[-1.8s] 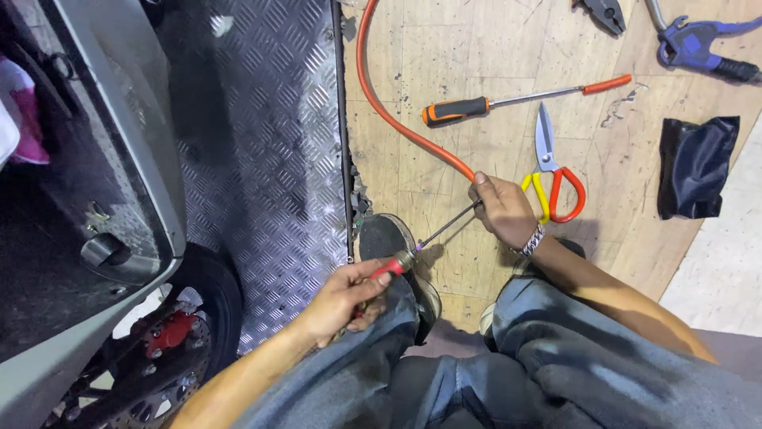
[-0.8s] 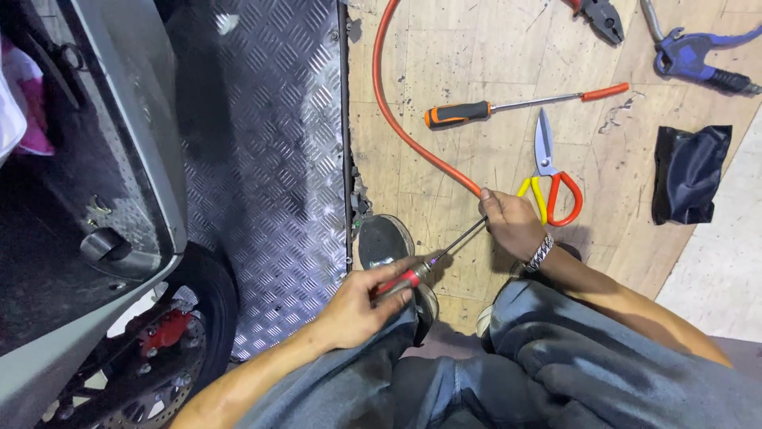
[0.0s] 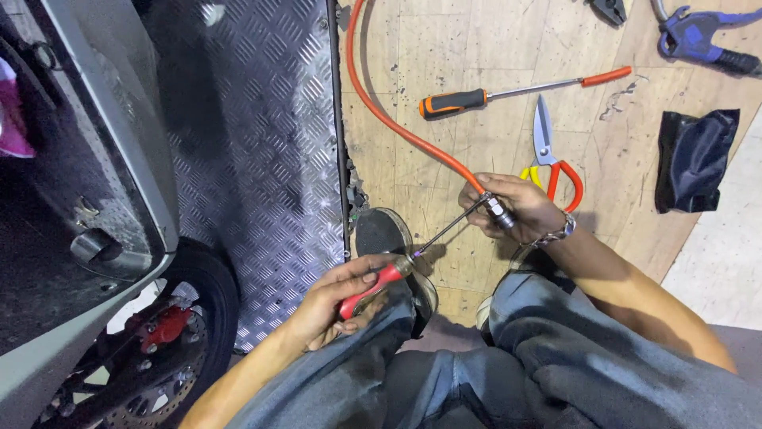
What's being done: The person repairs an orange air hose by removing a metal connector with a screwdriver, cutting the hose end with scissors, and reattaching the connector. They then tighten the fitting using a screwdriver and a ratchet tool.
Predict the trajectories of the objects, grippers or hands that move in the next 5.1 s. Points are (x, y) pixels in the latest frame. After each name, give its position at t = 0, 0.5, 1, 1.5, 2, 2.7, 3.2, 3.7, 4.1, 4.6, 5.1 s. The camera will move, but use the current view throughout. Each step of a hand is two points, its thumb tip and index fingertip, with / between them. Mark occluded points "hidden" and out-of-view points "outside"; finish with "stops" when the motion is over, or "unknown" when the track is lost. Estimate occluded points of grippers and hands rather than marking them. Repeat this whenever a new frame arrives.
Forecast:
red-handled screwdriver: (402, 267) (401, 264) (408, 258) (387, 251) (443, 197) (462, 207) (452, 211) (479, 234) (483, 220) (475, 220) (473, 221)
left hand: (370, 276)/(391, 258) (376, 276)/(389, 260) (397, 272)/(402, 250) (371, 263)/(380, 241) (429, 211)/(424, 189) (432, 191)/(434, 184) (404, 178)/(408, 174) (354, 122)/(355, 125) (415, 150)/(412, 149) (422, 157)/(421, 155) (423, 156)/(422, 154)
right hand: (477, 176)/(471, 193) (478, 174)/(472, 200) (452, 215)/(439, 214) (466, 175)/(467, 186) (448, 216)/(439, 181) (467, 212)/(461, 197) (462, 219)/(449, 200) (474, 222)/(455, 214) (495, 221)/(471, 208) (485, 222)/(463, 212) (478, 219)/(455, 208)

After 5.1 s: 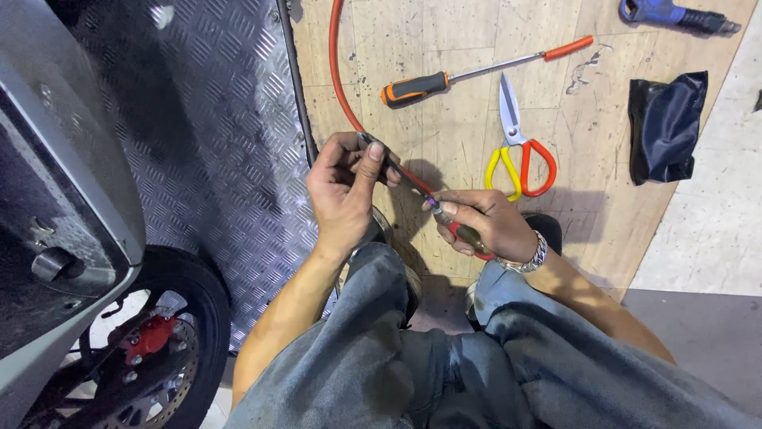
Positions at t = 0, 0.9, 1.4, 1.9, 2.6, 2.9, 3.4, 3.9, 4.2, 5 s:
red-handled screwdriver: (438, 211) (380, 145) (368, 238) (353, 238) (339, 242) (354, 252) (361, 237) (361, 243) (361, 243) (366, 249)
left hand: (377, 148)/(377, 146) (377, 179)/(379, 158) (353, 267)/(342, 241) (337, 264)/(327, 243) (329, 268)/(316, 248) (319, 268)/(344, 259) (338, 265)/(346, 235) (329, 259)/(350, 246) (338, 264)/(352, 245) (346, 271)/(356, 250)
right hand: (446, 208)/(423, 199) (447, 226)/(447, 190) (466, 162)/(448, 184) (451, 146)/(440, 169) (432, 148)/(421, 169) (431, 149)/(423, 168) (440, 158)/(435, 170) (443, 150)/(434, 174) (450, 152)/(443, 173) (452, 150)/(446, 176)

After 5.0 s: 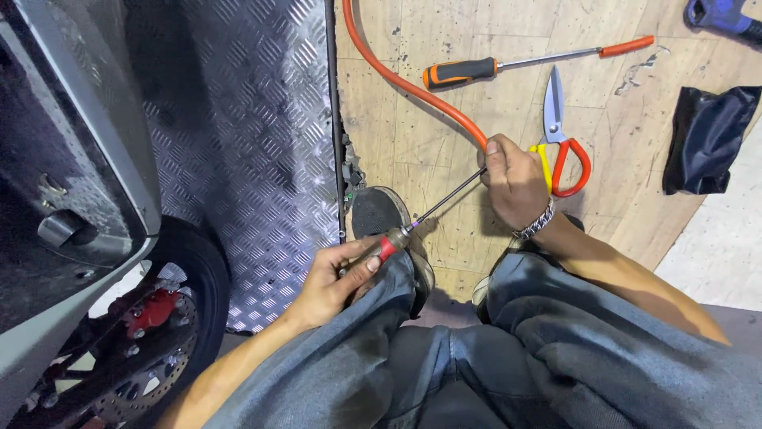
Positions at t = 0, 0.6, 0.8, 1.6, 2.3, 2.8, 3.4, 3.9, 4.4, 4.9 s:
red-handled screwdriver: (398, 238) (403, 236) (405, 239) (386, 248) (386, 252) (390, 245) (382, 191) (366, 76) (365, 86) (365, 86)
orange air hose with metal connector: (392, 77) (396, 86) (393, 86) (379, 78) (383, 80) (388, 80) (398, 88) (424, 88) (403, 42) outside
left hand: (376, 259)/(386, 238) (382, 270)/(390, 235) (378, 272)/(392, 232) (348, 261)/(373, 251) (360, 268)/(380, 257) (370, 274)/(374, 238) (380, 213)/(371, 184) (377, 97)/(356, 95) (541, 117)/(547, 71) (621, 149)/(633, 118)
right hand: (496, 142)/(483, 168) (493, 152)/(483, 173) (497, 151)/(488, 167) (474, 150)/(468, 167) (477, 157)/(470, 175) (480, 155)/(476, 173) (523, 137)/(521, 132) (581, 145)/(583, 124) (593, 120)/(609, 95) (670, 184)/(671, 142)

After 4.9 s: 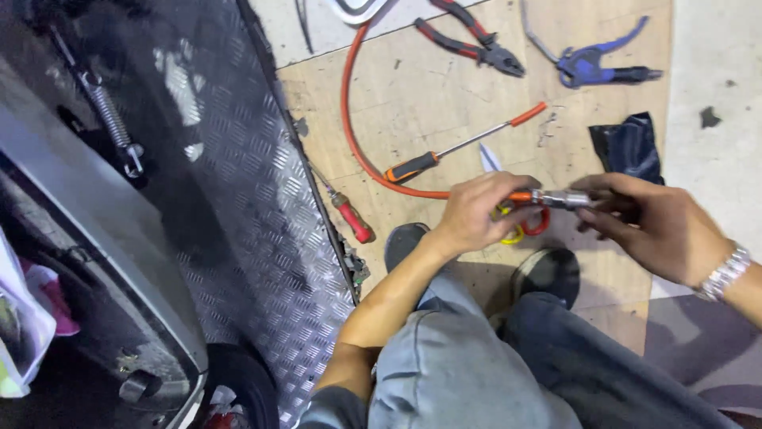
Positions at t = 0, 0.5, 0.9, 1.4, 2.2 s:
orange air hose with metal connector: (355, 149) (320, 150) (316, 131) (336, 115) (356, 106)
blue air blow gun: (586, 68) (587, 72) (591, 93) (612, 139) (630, 199)
left hand: (532, 209)/(531, 186) (466, 175)/(457, 155) (472, 171)/(460, 144) (532, 219)/(534, 170) (533, 234)/(527, 196)
right hand: (586, 220)/(574, 188) (598, 116)/(616, 61) (580, 108)/(594, 95) (620, 103)/(585, 93) (640, 197)/(611, 202)

